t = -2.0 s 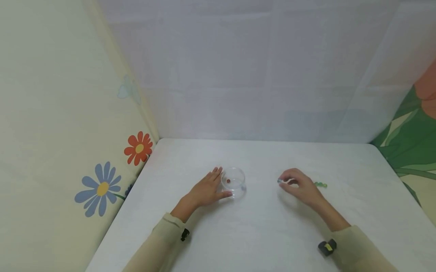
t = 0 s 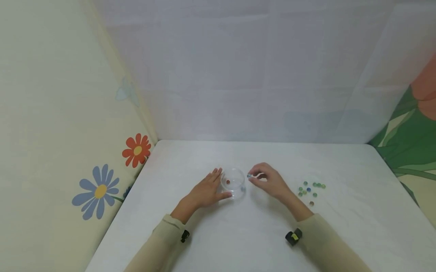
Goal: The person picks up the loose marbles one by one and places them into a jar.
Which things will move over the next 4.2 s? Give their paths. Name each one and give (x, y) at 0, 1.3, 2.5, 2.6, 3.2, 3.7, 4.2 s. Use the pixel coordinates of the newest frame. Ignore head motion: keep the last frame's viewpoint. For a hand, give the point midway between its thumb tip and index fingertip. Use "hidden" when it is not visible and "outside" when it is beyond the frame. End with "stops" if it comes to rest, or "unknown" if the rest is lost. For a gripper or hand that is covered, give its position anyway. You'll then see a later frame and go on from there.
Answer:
light blue glass marble: (249, 176) (239, 183) (239, 196) stops
right hand: (243, 176) (232, 175) (250, 175) (254, 175) (266, 176) (282, 180) (299, 185)

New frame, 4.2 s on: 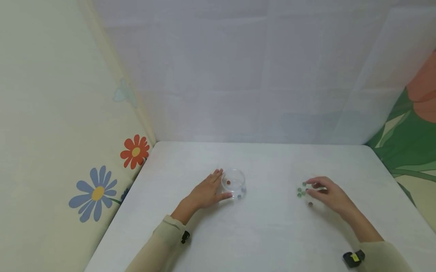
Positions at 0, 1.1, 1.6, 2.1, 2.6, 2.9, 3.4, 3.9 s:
right hand: (299, 186) (307, 193) (308, 196) stops

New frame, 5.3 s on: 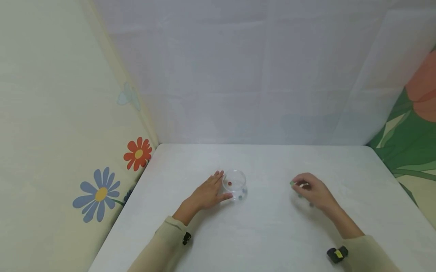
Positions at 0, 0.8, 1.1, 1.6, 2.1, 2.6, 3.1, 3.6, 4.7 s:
green glass marble: (292, 184) (278, 182) (273, 180) (266, 179) (259, 179) (251, 178) (245, 177) (242, 176) (237, 183)
right hand: (285, 184) (271, 182) (266, 182) (259, 180) (252, 180) (244, 179) (238, 178) (234, 176) (237, 174)

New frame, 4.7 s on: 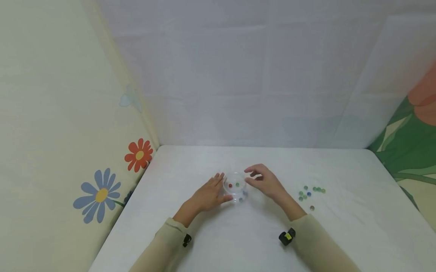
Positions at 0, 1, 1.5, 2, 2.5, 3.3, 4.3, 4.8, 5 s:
right hand: (238, 175) (267, 179) (283, 181) (295, 183) (309, 186) (316, 189) stops

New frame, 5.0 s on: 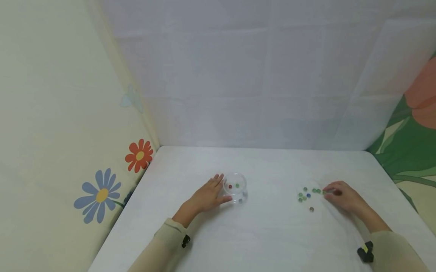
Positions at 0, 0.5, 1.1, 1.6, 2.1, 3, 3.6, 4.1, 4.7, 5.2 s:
yellow-green glass marble: (324, 193) (325, 191) (316, 186) (306, 185) (298, 185) (280, 183) (270, 183) (261, 181) (252, 180) (245, 180)
right hand: (318, 193) (319, 191) (309, 187) (298, 185) (289, 184) (272, 184) (262, 184) (253, 183) (244, 181) (237, 180)

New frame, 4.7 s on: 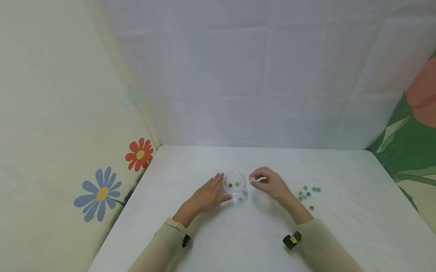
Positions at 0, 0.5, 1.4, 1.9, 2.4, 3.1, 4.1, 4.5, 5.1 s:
yellow-green glass marble: (251, 179) (245, 179) (238, 182) (234, 184) stops
right hand: (244, 180) (237, 179) (233, 177) (237, 177) (255, 178) (276, 180) (296, 180) (305, 178) (312, 182)

